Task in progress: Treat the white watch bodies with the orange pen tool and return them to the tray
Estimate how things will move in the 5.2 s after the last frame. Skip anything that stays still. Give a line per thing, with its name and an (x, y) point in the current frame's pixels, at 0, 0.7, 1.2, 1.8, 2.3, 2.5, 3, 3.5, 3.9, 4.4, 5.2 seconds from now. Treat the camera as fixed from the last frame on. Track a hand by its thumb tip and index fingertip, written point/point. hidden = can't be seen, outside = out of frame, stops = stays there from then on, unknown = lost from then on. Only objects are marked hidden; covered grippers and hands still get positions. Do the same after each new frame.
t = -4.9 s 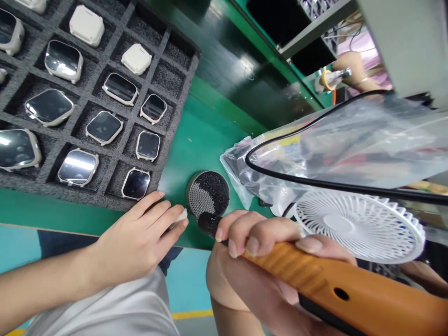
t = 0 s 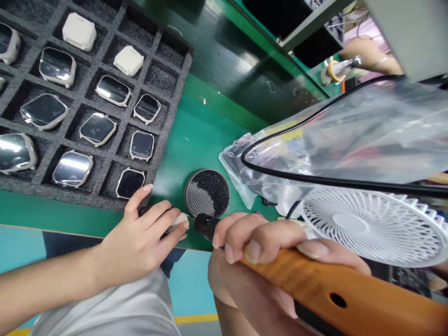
orange electric pen tool: (322, 285) (281, 274) (317, 297) (365, 263) (357, 261) (356, 285) (314, 282) (303, 277) (294, 278) (363, 305) (365, 285)
left hand: (174, 233)/(185, 226) (174, 234)/(185, 224) (174, 233)/(184, 225) (181, 234)/(183, 216) (179, 237)/(185, 222) (178, 239)/(187, 226) (179, 239)/(185, 226) (179, 239)/(187, 225) (180, 239)/(187, 224) (167, 237)/(187, 220) (170, 235)/(187, 224)

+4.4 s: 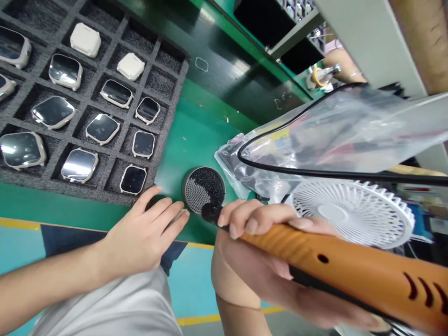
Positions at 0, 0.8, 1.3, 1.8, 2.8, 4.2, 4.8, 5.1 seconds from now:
orange electric pen tool: (329, 261) (332, 248) (303, 249) (281, 248) (326, 227) (300, 256) (289, 269) (288, 270)
left hand: (168, 230)/(187, 213) (171, 228)/(187, 218) (172, 229)/(185, 218) (174, 227)/(185, 219) (180, 226)/(182, 211) (180, 227)/(185, 213) (178, 224)/(180, 225) (179, 224)/(180, 223)
right hand: (377, 298)/(294, 219) (397, 291)/(307, 215) (354, 290)/(281, 217) (321, 275)/(268, 220) (343, 258)/(284, 198) (404, 316)/(299, 232) (333, 286)/(299, 249) (316, 272)/(287, 248)

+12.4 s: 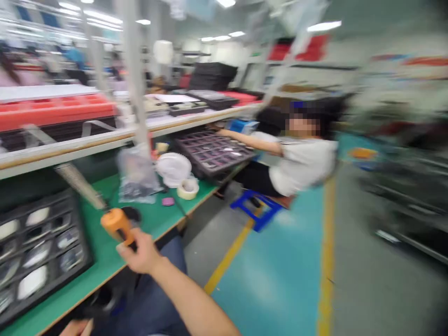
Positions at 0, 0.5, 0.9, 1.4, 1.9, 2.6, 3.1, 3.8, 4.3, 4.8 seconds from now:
orange electric pen tool: (119, 227) (141, 221) (135, 197) (123, 190) (122, 192) (123, 194) (113, 203) (111, 209) (111, 210) (110, 214)
white watch body: (7, 230) (6, 222) (11, 217) (102, 237) (100, 240) (104, 241) (106, 241) (109, 242) (108, 241) (103, 240)
right hand: (118, 252)/(123, 239) (124, 245)/(123, 240) (129, 214)/(122, 211) (121, 199)/(115, 195) (121, 199)/(118, 195) (123, 200)/(119, 198) (119, 201)/(109, 202) (119, 205)/(104, 207) (116, 206)/(107, 206) (118, 205)/(104, 209)

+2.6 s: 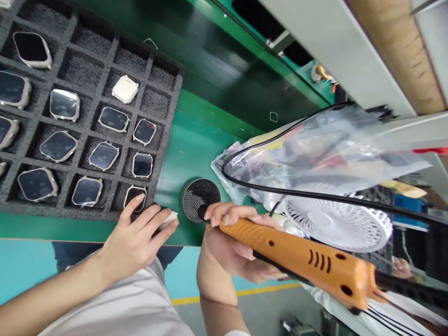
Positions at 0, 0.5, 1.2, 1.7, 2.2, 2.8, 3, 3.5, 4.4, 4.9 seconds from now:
orange electric pen tool: (290, 252) (273, 274) (249, 264) (250, 269) (249, 291) (247, 289) (254, 281) (238, 264) (306, 277) (298, 251)
left hand: (164, 231)/(177, 223) (165, 230)/(177, 221) (165, 233)/(177, 222) (174, 234)/(175, 219) (168, 228)/(172, 224) (168, 229)/(172, 226) (171, 229)/(173, 223) (167, 229)/(177, 221) (168, 234)/(180, 219) (168, 234)/(180, 221)
right hand: (281, 267)/(256, 220) outside/(254, 242) (301, 324)/(236, 239) (274, 287)/(244, 247) (283, 301)/(250, 272) (274, 331)/(247, 270) (277, 313)/(247, 256) (269, 313)/(227, 235) (279, 286)/(286, 233) (297, 277)/(285, 228)

